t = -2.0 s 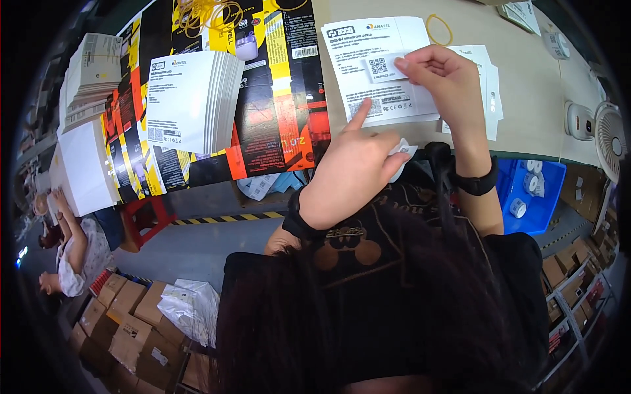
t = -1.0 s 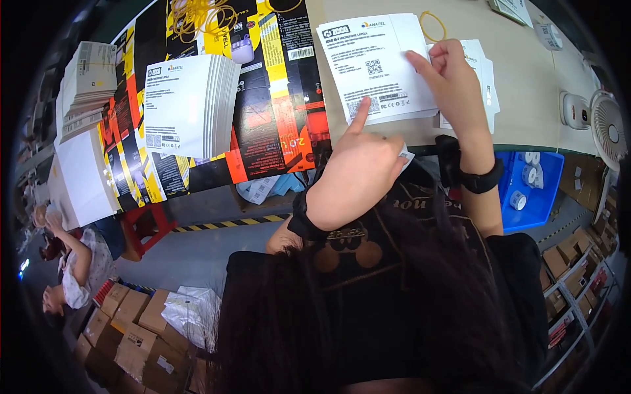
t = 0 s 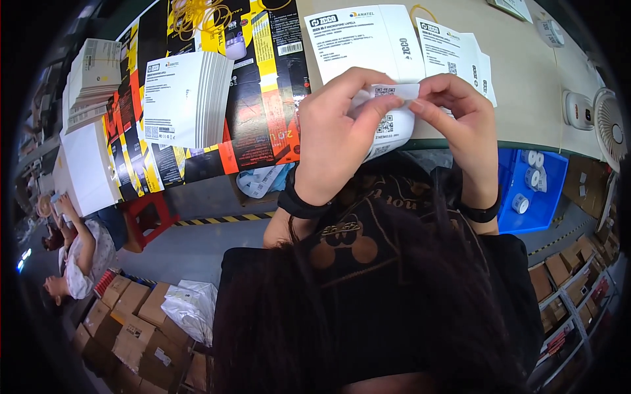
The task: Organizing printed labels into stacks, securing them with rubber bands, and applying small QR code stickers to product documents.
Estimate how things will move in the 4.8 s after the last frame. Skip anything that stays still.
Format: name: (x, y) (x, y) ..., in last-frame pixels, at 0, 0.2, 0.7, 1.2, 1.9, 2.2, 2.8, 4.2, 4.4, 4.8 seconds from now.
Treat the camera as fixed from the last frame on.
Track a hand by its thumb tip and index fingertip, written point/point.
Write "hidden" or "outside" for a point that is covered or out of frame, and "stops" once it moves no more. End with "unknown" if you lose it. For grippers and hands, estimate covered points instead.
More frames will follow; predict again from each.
white backing strip of QR stickers: (388, 123) (390, 121) (379, 110) (380, 124) (381, 156) (382, 159) (398, 166) (402, 175) hidden hidden
white printed product card: (365, 51) (365, 51) (365, 51) (365, 51) (365, 51) (360, 62) (449, 59) hidden (461, 51) (461, 51)
white printed product card: hidden hidden hidden hidden hidden hidden (367, 58) (430, 69) (407, 74) (405, 73)
small QR code sticker: (392, 93) (396, 86) (399, 36) (405, 22) (387, 13) (396, 17) (531, 40) (500, 22) (477, 26) (418, 74)
small QR code sticker: (386, 124) (389, 122) (393, 89) (390, 84) (367, 64) (366, 64) (449, 63) hidden hidden hidden
left hand: (396, 95)/(386, 86) (389, 103)/(376, 98) (371, 82)/(358, 71) (382, 111)/(364, 111) (389, 152)/(368, 145) (385, 156)/(365, 149) (400, 164)/(381, 158) (403, 169)/(387, 166) (406, 163)/(392, 161) (401, 161)/(389, 158)
right hand: (410, 104)/(410, 93) (415, 98)/(411, 87) (402, 106)/(407, 54) (400, 82)/(411, 35) (378, 62)/(397, 26) (394, 48)/(413, 14) (495, 80)/(520, 53) (481, 67)/(501, 43) (458, 65)/(475, 40) (435, 70)/(433, 66)

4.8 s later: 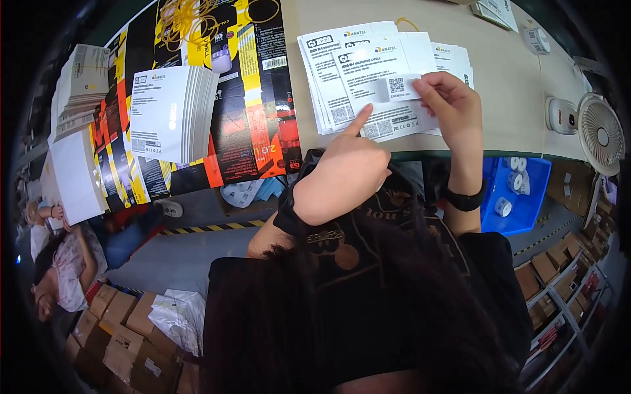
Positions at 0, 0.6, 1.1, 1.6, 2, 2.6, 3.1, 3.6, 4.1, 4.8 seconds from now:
white backing strip of QR stickers: hidden hidden (379, 185) (399, 154) (361, 139) (363, 132) (362, 141) (374, 148) (376, 150) (380, 153)
white printed product card: (388, 87) (388, 87) (390, 86) (452, 86) (447, 78) stops
small QR code sticker: (399, 88) (390, 92) (389, 91) (453, 88) (455, 97) (455, 97) (455, 97) (455, 97) (455, 97) hidden
small QR code sticker: hidden hidden hidden hidden (377, 121) (402, 52) (391, 40) (376, 13) (362, 19) (409, 12)
small QR code sticker: hidden hidden hidden hidden (371, 157) (376, 113) (369, 106) (367, 76) stops
left hand: (381, 173)/(369, 170) (381, 174)/(371, 172) (381, 173)/(369, 170) (394, 160)/(379, 159) (371, 114)/(362, 108) (365, 121)/(349, 119) (360, 121)/(343, 122) (375, 151)/(362, 154) (373, 156)/(360, 157) (377, 159)/(365, 158)
right hand: (417, 83)/(415, 79) (399, 90)/(408, 92) (414, 82)/(443, 82) (490, 89)/(495, 77) (389, 141)/(382, 120) (406, 91)/(414, 58) (383, 108)/(400, 53) (379, 68)/(392, 27) (366, 76)/(378, 32) (401, 65)/(417, 27)

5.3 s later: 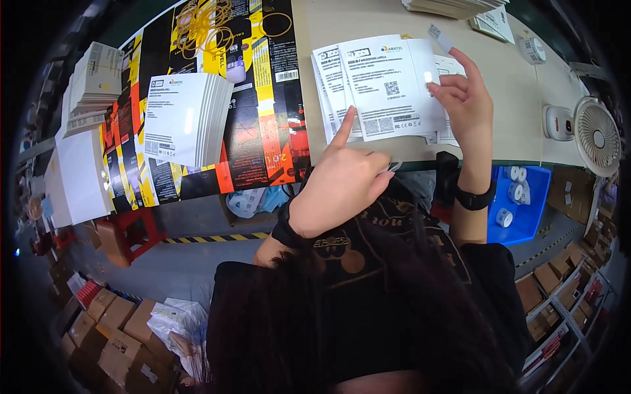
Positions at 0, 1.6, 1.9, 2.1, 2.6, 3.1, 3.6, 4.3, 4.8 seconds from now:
white backing strip of QR stickers: (392, 167) hidden hidden hidden hidden hidden (384, 154) (377, 154) (365, 143)
white printed product card: (390, 87) (469, 97) (469, 97) (469, 97) (469, 97) (469, 97) hidden hidden hidden
white printed product card: (333, 84) (333, 84) (333, 84) (333, 84) (333, 84) (400, 95) (450, 87) stops
small QR code sticker: (440, 37) (398, 97) (397, 100) (396, 98) (393, 96) (396, 96) (455, 98) (455, 98) hidden
small QR code sticker: (393, 90) (472, 106) (472, 106) (472, 106) (472, 106) hidden hidden hidden hidden
small QR code sticker: hidden hidden hidden hidden hidden hidden hidden (369, 127) (394, 59)
small QR code sticker: hidden hidden hidden hidden hidden hidden hidden (383, 159) (383, 118)
left hand: (386, 174)/(377, 173) (378, 191)/(371, 188) (378, 192)/(371, 189) (377, 193)/(369, 189) (377, 191)/(369, 189) (381, 189)/(373, 187) (387, 161)/(381, 147) (384, 131)/(370, 123) (372, 120)/(359, 110)
right hand: (431, 89)/(446, 56) (415, 97)/(413, 99) (409, 100)/(410, 102) (408, 100)/(409, 103) (396, 97)/(413, 107) (439, 99)/(447, 104) (417, 150)/(403, 122) (397, 126)/(394, 117) (393, 129)/(402, 74)

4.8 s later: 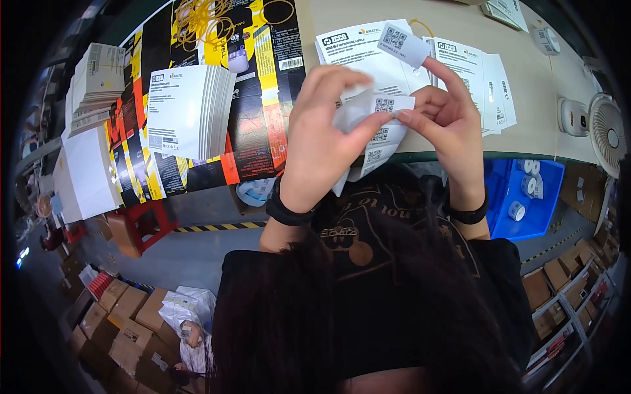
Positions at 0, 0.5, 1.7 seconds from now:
white backing strip of QR stickers: (373, 133) (379, 144) (385, 160)
small QR code sticker: (402, 44) (416, 35) (406, 9)
small QR code sticker: (391, 106) (396, 90) (373, 79)
left hand: (381, 108)/(367, 98) (385, 126)/(367, 129) (384, 166)/(373, 164)
right hand: (402, 117)/(412, 60) (411, 87)/(428, 45) (404, 53)/(416, 9)

